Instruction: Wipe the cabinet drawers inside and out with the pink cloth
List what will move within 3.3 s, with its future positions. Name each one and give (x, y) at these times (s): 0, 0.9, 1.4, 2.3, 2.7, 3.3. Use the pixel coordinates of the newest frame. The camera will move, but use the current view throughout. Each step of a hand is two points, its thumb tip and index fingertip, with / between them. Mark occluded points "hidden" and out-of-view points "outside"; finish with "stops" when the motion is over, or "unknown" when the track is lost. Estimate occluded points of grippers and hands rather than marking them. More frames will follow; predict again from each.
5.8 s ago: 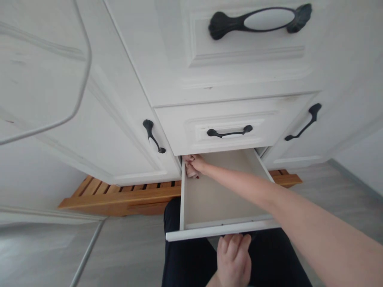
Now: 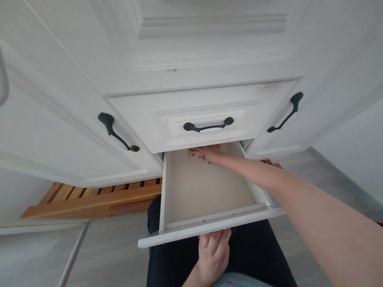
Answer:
pink cloth with red pattern: hidden (214, 151) (233, 197) (174, 219) (208, 212) hidden
shallow white drawer with black handle: (211, 209) (210, 209) (206, 210) (210, 217) (214, 220) (214, 214)
left hand: (222, 239)/(229, 231) (221, 239)/(228, 232) (222, 238)/(229, 232) (223, 242)/(230, 235) (223, 242)/(229, 239) (225, 240)/(231, 236)

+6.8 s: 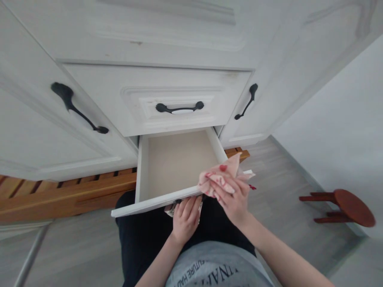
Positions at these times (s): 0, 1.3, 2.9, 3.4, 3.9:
pink cloth with red pattern: hidden (226, 159) hidden (172, 155) (156, 151)
shallow white drawer with black handle: (183, 185) (181, 146) stops
left hand: (195, 208)/(199, 200) (184, 164)/(187, 149) (180, 211)/(183, 193) (180, 212)/(184, 201) (180, 212)/(183, 203)

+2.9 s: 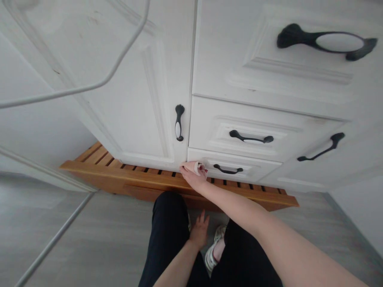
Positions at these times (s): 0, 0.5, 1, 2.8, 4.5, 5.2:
pink cloth with red pattern: hidden (214, 173) (206, 166) (215, 169) (225, 178) (219, 178)
left hand: (202, 236)/(208, 216) (202, 237)/(207, 225) (201, 237)/(205, 227) (204, 240)/(207, 232) (210, 242)/(208, 235) (210, 242)/(208, 235)

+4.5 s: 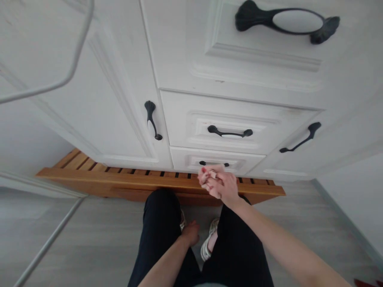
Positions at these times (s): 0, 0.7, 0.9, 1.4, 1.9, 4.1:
pink cloth with red pattern: (211, 175) (207, 175) (222, 174) (255, 161) (257, 187) (232, 191)
left hand: (201, 238)/(200, 231) (201, 238)/(199, 232) (201, 239)/(199, 233) (200, 241)/(198, 234) (194, 240)/(198, 235) (200, 215)/(206, 200)
right hand: (210, 182)/(208, 179) (208, 179)/(203, 175) (223, 180)/(220, 179) (254, 166)/(251, 166) (259, 185)/(256, 179) (231, 194)/(235, 184)

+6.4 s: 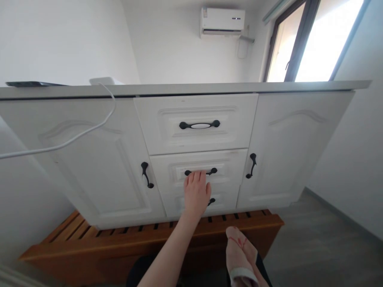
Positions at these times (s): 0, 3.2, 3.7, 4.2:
pink cloth with red pattern: (241, 251) (154, 209) (172, 170) (169, 169)
deep white drawer with black handle: (200, 171) hidden hidden (200, 235)
right hand: (240, 249)/(236, 235) (154, 214)/(144, 206) (171, 170)/(171, 169) (167, 160)/(166, 169)

